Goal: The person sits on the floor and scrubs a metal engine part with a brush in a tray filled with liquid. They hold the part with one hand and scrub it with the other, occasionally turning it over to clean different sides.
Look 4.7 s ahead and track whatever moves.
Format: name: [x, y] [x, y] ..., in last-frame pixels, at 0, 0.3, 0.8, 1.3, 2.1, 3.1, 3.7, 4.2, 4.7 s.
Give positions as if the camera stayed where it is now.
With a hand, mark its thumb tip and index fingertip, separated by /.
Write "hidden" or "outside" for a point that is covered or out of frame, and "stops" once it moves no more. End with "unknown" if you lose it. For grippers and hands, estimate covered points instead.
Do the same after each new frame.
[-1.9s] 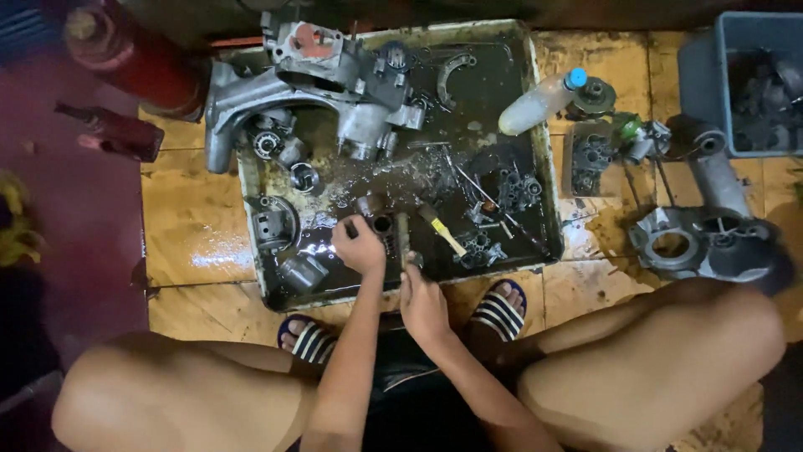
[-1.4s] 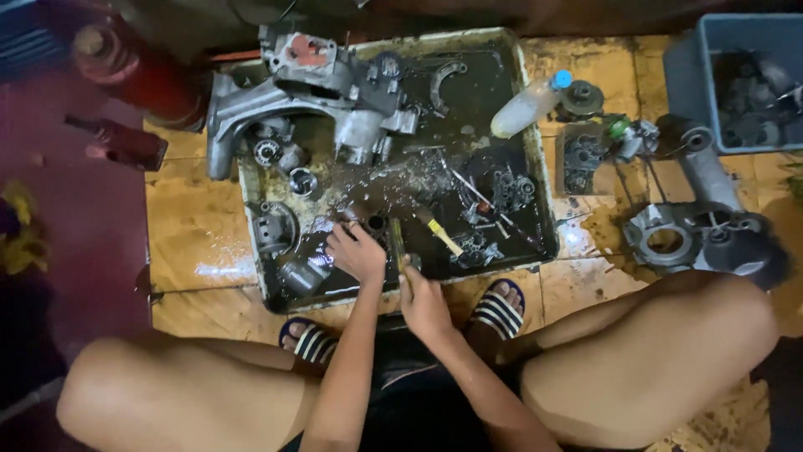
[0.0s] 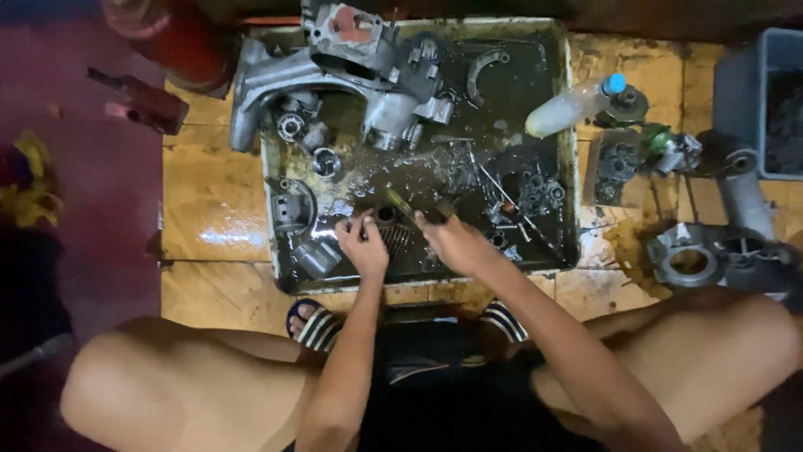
dark finned engine cylinder: [386, 226] [384, 225] [389, 228] [396, 223] [403, 220] [400, 221] [395, 224] [399, 217] [394, 224]
yellow-handled wire brush: [409, 211] [405, 209] [418, 226] [423, 221] [434, 217] [429, 216] [420, 220] [440, 210] [420, 224]
left hand: [369, 219]/[368, 218] [366, 220]/[365, 218] [372, 213]/[379, 211] [386, 209]/[382, 213] [395, 207]/[390, 215] [388, 210]/[385, 217] [388, 212]/[379, 207] [395, 210]/[379, 206] [388, 214]/[373, 210]
right hand: [427, 247]/[423, 248] [428, 238]/[420, 237] [431, 256]/[421, 243] [434, 256]/[427, 229] [453, 256]/[440, 224] [444, 254]/[435, 224] [432, 257]/[423, 238] [450, 242]/[443, 218] [431, 262]/[427, 252]

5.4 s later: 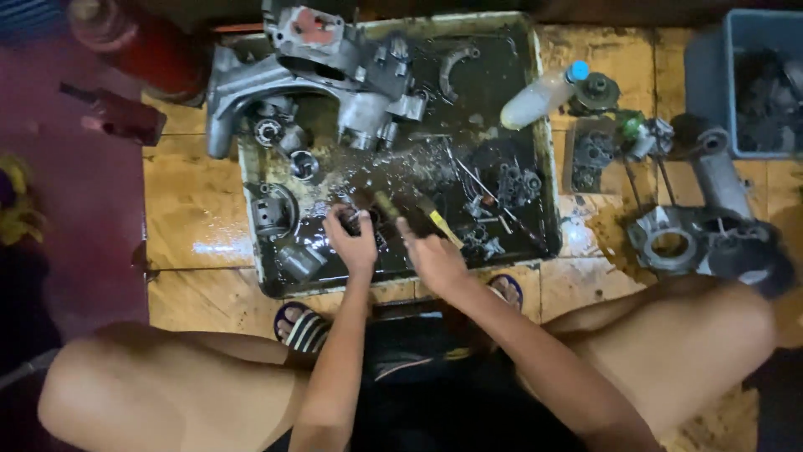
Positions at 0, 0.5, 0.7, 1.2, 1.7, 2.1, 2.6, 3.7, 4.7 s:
yellow-handled wire brush: [395, 217] [403, 207] [399, 210] [417, 200] [389, 208] [366, 218] [360, 219] [377, 206] [392, 208]
left hand: [365, 214]/[346, 208] [368, 211]/[348, 207] [363, 209]/[345, 207] [368, 208]/[351, 206] [394, 232]/[360, 211] [390, 234]/[358, 218] [372, 224]/[356, 218] [389, 232]/[358, 217] [399, 227]/[360, 212]
right hand: [408, 248]/[397, 225] [411, 239]/[403, 215] [408, 241]/[400, 213] [422, 225]/[417, 205] [402, 238]/[392, 225] [392, 247]/[381, 226] [385, 258]/[372, 238] [393, 241]/[384, 217] [405, 247]/[400, 224]

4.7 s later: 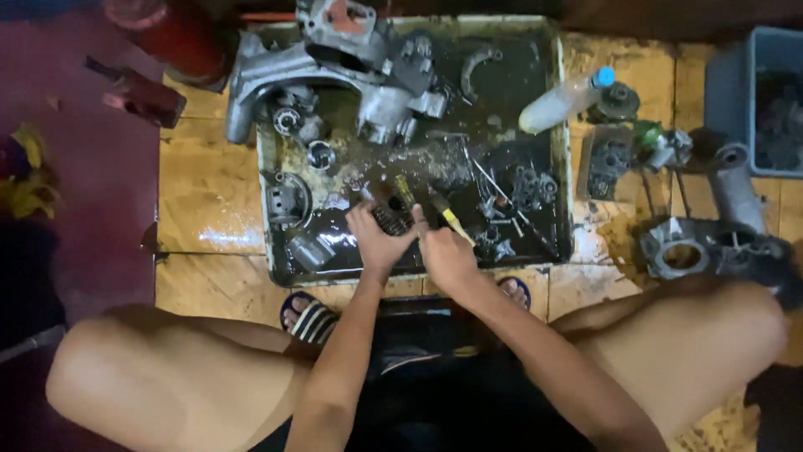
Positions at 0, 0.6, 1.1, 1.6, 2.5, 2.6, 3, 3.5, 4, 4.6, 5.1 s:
dark finned engine cylinder: [394, 215] [393, 217] [385, 222] [385, 222] [383, 215] [381, 216] stops
yellow-handled wire brush: [412, 202] [426, 206] [419, 206] [413, 216] [401, 203] [399, 196] [401, 208] [398, 233] [394, 204] [394, 205] [397, 228]
left hand: [415, 222]/[377, 205] [411, 234]/[372, 209] [408, 245]/[364, 223] [393, 211]/[376, 186] [382, 205]/[371, 199] [383, 205]/[373, 196] [379, 222]/[371, 209] [376, 230]/[371, 215] [377, 225]/[371, 209] [372, 223]/[371, 208] [370, 222]/[366, 203]
right hand: [423, 242]/[418, 218] [437, 232]/[428, 216] [425, 236]/[419, 220] [413, 258]/[412, 230] [405, 246]/[403, 218] [400, 221]/[403, 197] [403, 240]/[406, 211] [407, 281]/[407, 247] [396, 238]/[391, 249] [393, 241]/[396, 226] [404, 272]/[404, 239]

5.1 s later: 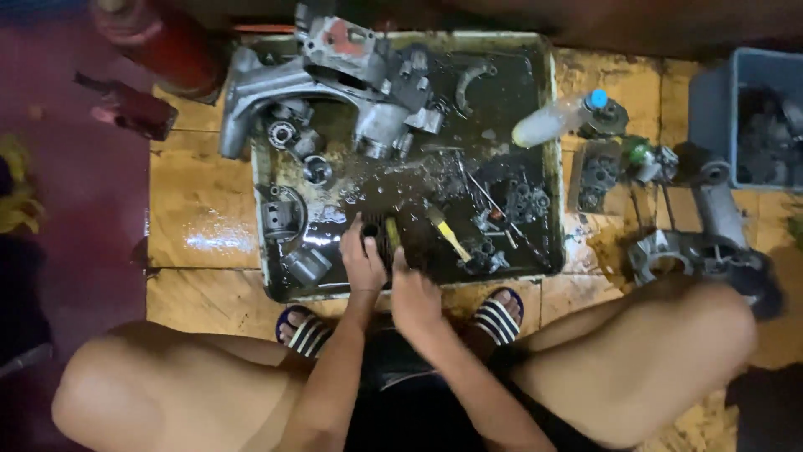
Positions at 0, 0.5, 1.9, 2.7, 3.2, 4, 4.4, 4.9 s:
dark finned engine cylinder: [379, 236] [379, 239] [382, 243] [386, 238] [386, 230] [383, 229] [378, 219] [366, 211]
yellow-handled wire brush: [395, 244] [400, 236] [397, 262] [426, 291] [421, 247] [416, 218] [409, 227] [400, 223]
left hand: [368, 237]/[363, 218] [368, 241]/[364, 224] [372, 246]/[367, 229] [374, 234]/[362, 211] [371, 231]/[360, 210] [367, 220]/[358, 200] [366, 187]/[354, 182] [347, 182]/[350, 174]
right hand: [403, 288]/[402, 254] [409, 271]/[403, 248] [406, 302]/[407, 269] [419, 283]/[416, 263] [418, 262]/[410, 265] [416, 230]/[406, 231] [412, 241]/[409, 236] [401, 252]/[400, 226]

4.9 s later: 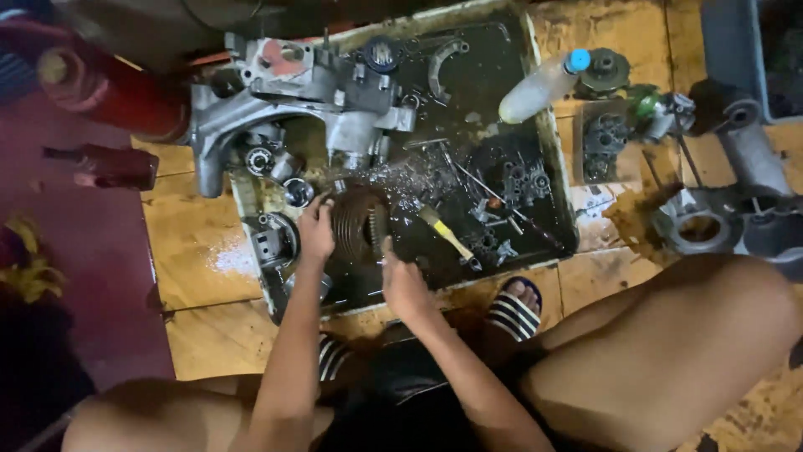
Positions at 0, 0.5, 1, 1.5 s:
yellow-handled wire brush: [381, 239] [372, 225] [393, 232] [389, 230]
right hand: [387, 270]/[383, 241] [375, 252]/[373, 245] [396, 259]/[394, 241] [396, 258]/[394, 232]

